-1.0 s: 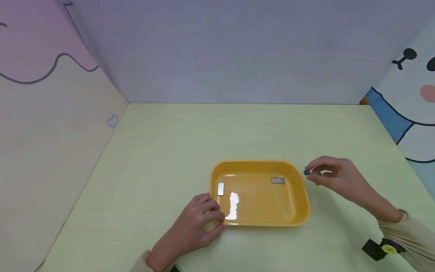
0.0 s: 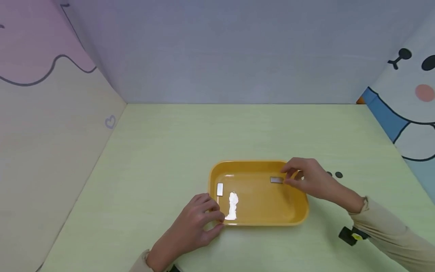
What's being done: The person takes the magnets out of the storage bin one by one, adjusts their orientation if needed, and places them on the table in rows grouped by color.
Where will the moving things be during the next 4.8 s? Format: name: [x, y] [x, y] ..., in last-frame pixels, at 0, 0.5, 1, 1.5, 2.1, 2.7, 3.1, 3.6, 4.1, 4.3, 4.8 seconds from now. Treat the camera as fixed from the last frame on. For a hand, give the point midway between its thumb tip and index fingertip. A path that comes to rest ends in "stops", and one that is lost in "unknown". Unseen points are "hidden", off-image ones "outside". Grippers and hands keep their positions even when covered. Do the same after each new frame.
silver rectangular magnet: [277, 180] [277, 180] [275, 179] [273, 182] [272, 184] [272, 186] [272, 187] [270, 183] [267, 185] [268, 184] [274, 181]
right hand: [282, 179] [276, 182] [272, 181] [275, 184] [272, 185] [273, 187] [272, 187] [267, 187] [268, 185] [270, 184] [276, 181]

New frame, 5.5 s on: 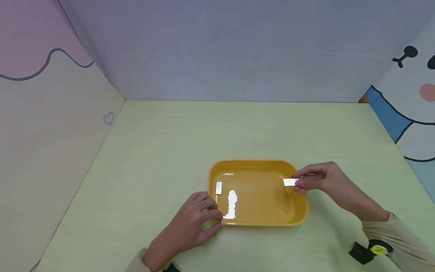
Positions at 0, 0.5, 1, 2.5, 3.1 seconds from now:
silver rectangular magnet: [291, 182] [301, 184] [308, 185] [316, 189] [315, 190]
right hand: [295, 180] [305, 181] [311, 181] [320, 186] [319, 187]

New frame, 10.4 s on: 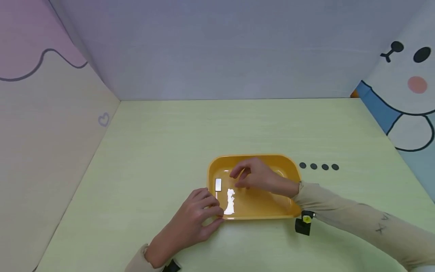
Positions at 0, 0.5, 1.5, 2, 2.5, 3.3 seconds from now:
silver rectangular magnet: [218, 185] [218, 185] [222, 193] [228, 196] [233, 194] [244, 189]
right hand: [232, 181] [223, 186] [222, 194] [229, 196] [231, 195] [245, 186]

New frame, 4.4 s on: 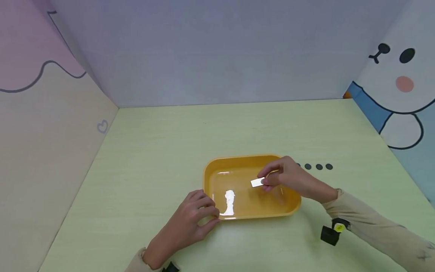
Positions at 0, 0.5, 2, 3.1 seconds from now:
silver rectangular magnet: [258, 182] [268, 179] [300, 179] [322, 179]
right hand: [261, 180] [271, 177] [303, 175] [325, 177]

